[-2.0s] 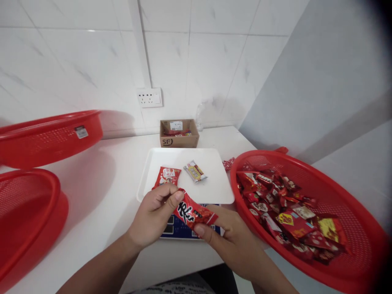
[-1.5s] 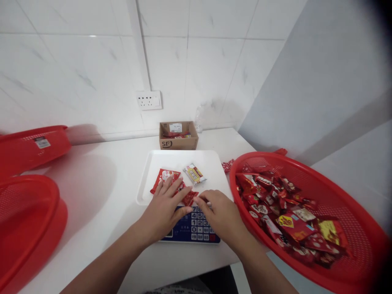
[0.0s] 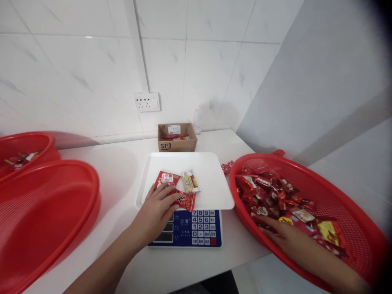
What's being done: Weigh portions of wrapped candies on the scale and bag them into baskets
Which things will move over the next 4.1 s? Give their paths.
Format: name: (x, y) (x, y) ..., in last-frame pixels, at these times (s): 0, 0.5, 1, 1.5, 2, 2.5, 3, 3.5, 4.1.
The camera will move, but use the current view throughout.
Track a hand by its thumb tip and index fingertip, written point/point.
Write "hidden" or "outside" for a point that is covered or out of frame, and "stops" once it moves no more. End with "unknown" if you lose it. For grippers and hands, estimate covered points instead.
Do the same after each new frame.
red candy packet with cartoon picture: (167, 180) (167, 180) (167, 180) (167, 180) (164, 205) (179, 226) (151, 205) (142, 186) (145, 188)
left hand: (173, 204)/(182, 196) (173, 205)/(182, 196) (174, 209)/(180, 195) (170, 213)/(173, 191) (151, 211)/(163, 199) (190, 242)/(197, 222) (157, 210)/(159, 207) (128, 195)/(132, 185) (133, 196)/(137, 184)
right hand: (259, 224)/(249, 217) (260, 225)/(248, 217) (262, 227)/(255, 220) (261, 212)/(254, 201) (193, 221)/(188, 200) (197, 227)/(191, 226) (191, 212)/(184, 199) (189, 208)/(181, 201) (193, 209)/(185, 201)

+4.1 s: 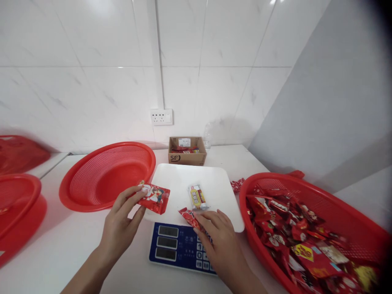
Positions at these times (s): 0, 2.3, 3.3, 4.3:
red candy packet with black characters: (191, 218) (184, 206) stops
red candy packet with cartoon picture: (154, 197) (170, 206) (161, 197) (169, 202)
plain red square candy packet: hidden (219, 223) (198, 219) (192, 206)
small red candy packet with round logo: hidden (222, 197) (206, 199) (211, 196)
left hand: (142, 204)/(147, 192) outside (193, 221)/(196, 191) (171, 209)/(174, 186)
right hand: (199, 226)/(191, 216) (224, 202)/(217, 194) (207, 212)/(202, 194) (237, 228)/(234, 212)

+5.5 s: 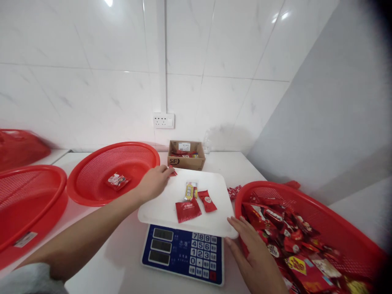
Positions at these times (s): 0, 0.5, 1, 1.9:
red candy packet with black characters: (171, 171) (130, 185) stops
plain red square candy packet: (188, 211) (189, 211) (148, 173) (127, 181)
left hand: (168, 176)/(174, 171) (183, 204)/(185, 189) (151, 175)/(152, 171) (215, 216)/(210, 201)

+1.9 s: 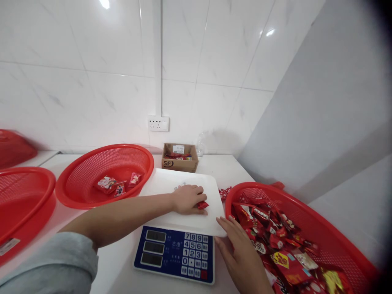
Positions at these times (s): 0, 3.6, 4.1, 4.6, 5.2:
yellow and white wrapped candy: (181, 188) (120, 181) stops
small red candy packet with round logo: (202, 204) (136, 181) stops
left hand: (207, 216)/(202, 202) (139, 220)/(148, 216) (147, 224)/(156, 216) (186, 228)/(190, 214) (174, 239)/(179, 221)

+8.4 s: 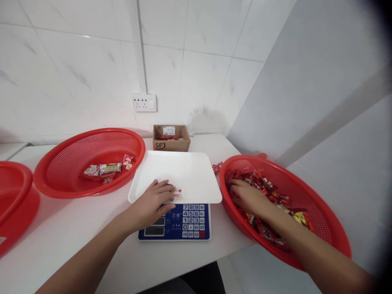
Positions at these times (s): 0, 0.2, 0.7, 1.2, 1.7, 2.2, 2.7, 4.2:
small white candy with red dot: (177, 192) (177, 192) (179, 192) (179, 195) (178, 197) (183, 205) (185, 205) (178, 196)
red candy with gold lettering: hidden hidden (211, 198) (207, 195) (204, 192) (196, 196) (195, 197) (185, 185)
left hand: (173, 205)/(177, 200) (171, 205)/(176, 198) (179, 200)/(177, 190) (178, 197)/(179, 195) (182, 198)/(181, 194) (185, 209)/(182, 201) (185, 207)/(182, 215) (176, 207)/(180, 204)
right hand: (233, 197)/(229, 196) (239, 193)/(241, 194) (211, 200)/(210, 201) (204, 197)/(204, 196) (205, 195)/(206, 180) (195, 206)/(190, 194) (195, 206)/(190, 201) (193, 195)/(187, 182)

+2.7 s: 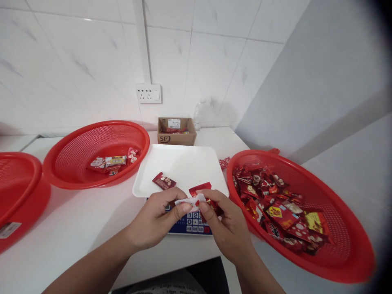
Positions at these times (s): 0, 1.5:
small white candy with red dot: (190, 202) (183, 191)
red candy with gold lettering: (202, 193) (190, 179)
left hand: (190, 203)/(187, 211) (181, 202)/(185, 198)
right hand: (201, 203)/(196, 197) (198, 190)/(192, 177)

